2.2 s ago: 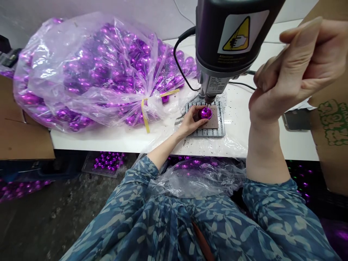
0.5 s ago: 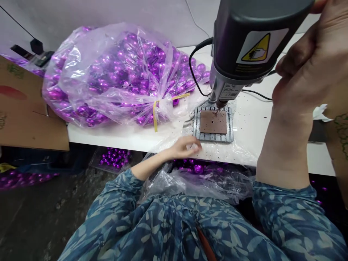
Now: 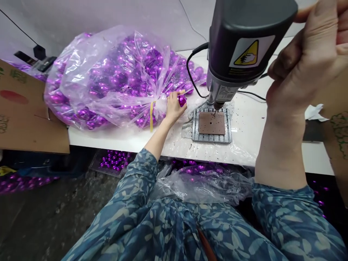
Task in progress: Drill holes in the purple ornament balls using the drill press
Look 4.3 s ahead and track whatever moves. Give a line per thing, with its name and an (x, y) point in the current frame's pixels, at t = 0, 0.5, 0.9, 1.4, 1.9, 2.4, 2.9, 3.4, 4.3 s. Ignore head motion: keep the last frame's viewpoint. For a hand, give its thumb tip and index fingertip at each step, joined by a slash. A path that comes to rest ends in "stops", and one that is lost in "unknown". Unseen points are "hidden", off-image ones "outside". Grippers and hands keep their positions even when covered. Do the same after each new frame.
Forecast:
drill press feed lever: (267, 75) (267, 77) (267, 78) (267, 78) (266, 78) (262, 84) (261, 85) (258, 89) (267, 74)
shiny purple ornament ball: (182, 100) (201, 115) (210, 118) (210, 121) (213, 120) (213, 120) (213, 120) (213, 121) hidden
left hand: (186, 103)/(183, 96) (206, 119)/(200, 108) (212, 123)/(210, 110) (214, 127)/(209, 114) (217, 127)/(213, 114) stops
right hand: outside/(297, 23) outside/(297, 27) (347, 4)/(292, 32) (343, 1)/(298, 30) (340, 5)/(297, 32) (320, 41)/(285, 55) (313, 53)/(281, 60) (291, 95)/(268, 93) outside/(297, 24)

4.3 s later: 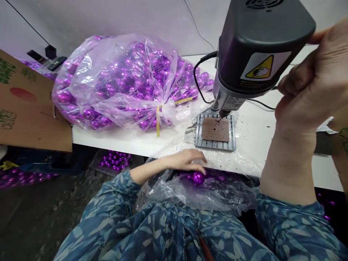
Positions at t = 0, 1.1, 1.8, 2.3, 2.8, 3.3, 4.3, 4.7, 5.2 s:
drill press feed lever: (277, 88) (277, 89) (276, 90) (276, 92) (276, 92) (273, 96) (263, 103) (274, 93) (273, 92)
shiny purple ornament ball: hidden (179, 119) (199, 120) (210, 123) (216, 126) (217, 127) (216, 127) (210, 135) hidden
right hand: outside/(311, 41) outside/(309, 47) outside/(303, 47) outside/(304, 48) outside/(303, 50) (340, 54)/(296, 67) (289, 119)/(267, 110) outside/(304, 51) (347, 32)/(303, 52)

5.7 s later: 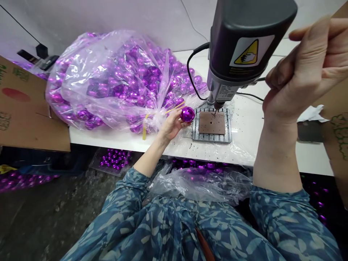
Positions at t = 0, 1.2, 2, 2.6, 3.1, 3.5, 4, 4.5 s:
drill press feed lever: (264, 79) (265, 82) (264, 81) (267, 77) (265, 79) (259, 86) (256, 89) (262, 82)
shiny purple ornament ball: (188, 115) (206, 116) (198, 114) (212, 117) stops
left hand: (183, 108)/(185, 108) (209, 118)/(204, 112) (200, 114)/(197, 113) (213, 122)/(210, 112) (217, 126)/(213, 115) stops
right hand: (326, 17)/(293, 40) (327, 27)/(289, 46) (329, 28)/(285, 50) outside/(291, 27) (326, 0)/(292, 35) (300, 69)/(278, 72) (290, 95)/(276, 91) (316, 49)/(286, 58)

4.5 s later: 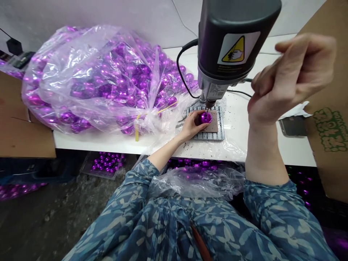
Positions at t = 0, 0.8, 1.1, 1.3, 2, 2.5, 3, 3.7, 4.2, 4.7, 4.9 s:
drill press feed lever: (250, 80) (253, 76) (253, 76) (254, 76) (253, 79) (253, 79) (251, 81) (246, 87) (251, 79) (256, 72) (257, 71)
shiny purple ornament ball: hidden hidden (173, 97) (177, 98) (200, 112) (207, 118) (206, 117) (206, 118) (206, 118) (196, 169) hidden
left hand: (209, 124)/(205, 112) (174, 103)/(175, 100) (179, 102)/(178, 96) (182, 100)/(179, 93) (202, 114)/(195, 109) (208, 125)/(203, 113) (209, 125)/(205, 113) (209, 125)/(204, 113) (209, 125)/(204, 113) (194, 137)/(191, 126) (185, 106)/(182, 100)
right hand: (300, 47)/(272, 56) (306, 19)/(278, 37) (311, 19)/(278, 37) (309, 19)/(277, 38) (312, 23)/(276, 43) (310, 24)/(274, 44) (299, 40)/(270, 54) (277, 89)/(257, 89) unknown

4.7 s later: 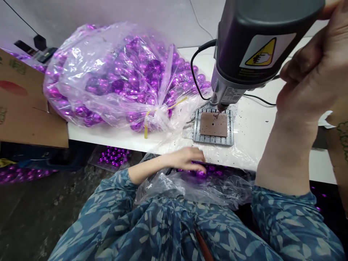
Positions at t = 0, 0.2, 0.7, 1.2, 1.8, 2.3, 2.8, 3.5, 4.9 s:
drill press feed lever: (278, 77) (280, 76) (278, 77) (279, 78) (279, 80) (280, 81) (271, 90) (266, 94) (276, 79)
shiny purple ornament ball: hidden hidden (176, 89) (191, 102) (208, 116) (214, 120) (215, 121) (215, 120) (207, 171)
left hand: (202, 140)/(199, 129) (194, 108)/(191, 101) (178, 94)/(181, 90) (188, 96)/(192, 94) (210, 116)/(209, 108) (217, 128)/(214, 113) (218, 129)/(214, 115) (219, 128)/(214, 116) (180, 117)/(182, 114)
right hand: outside/(312, 20) outside/(314, 19) outside/(320, 21) outside/(316, 23) outside/(315, 24) outside/(321, 27) (327, 62)/(291, 67) (298, 104)/(274, 98) outside/(313, 26)

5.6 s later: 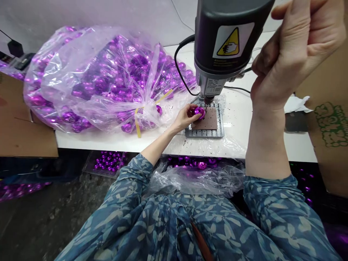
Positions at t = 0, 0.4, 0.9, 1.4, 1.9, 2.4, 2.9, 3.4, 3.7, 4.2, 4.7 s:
drill press feed lever: (251, 70) (251, 70) (246, 75) (245, 80) (244, 83) (251, 66) (253, 65) (251, 65) (252, 65) stops
shiny purple ornament ball: (200, 113) (205, 115) (205, 114) (205, 115) (205, 114) (200, 147) hidden hidden hidden hidden hidden
shiny purple ornament ball: hidden hidden hidden hidden hidden hidden hidden (173, 91) (182, 103) (197, 111) (205, 113)
left hand: (201, 114)/(197, 108) (209, 120)/(206, 109) (209, 120)/(203, 110) (209, 120)/(203, 111) (209, 120)/(203, 111) (206, 155)/(202, 146) (172, 104)/(175, 101) (176, 98)/(175, 87) (182, 102)/(182, 94) (199, 110)/(195, 105) (207, 118)/(201, 108)
right hand: outside/(274, 20) outside/(272, 23) (295, 31)/(267, 46) (280, 71)/(259, 74) (268, 89)/(251, 87) outside/(275, 8) outside/(276, 9) outside/(276, 10) outside/(279, 11) outside/(270, 16) outside/(275, 15)

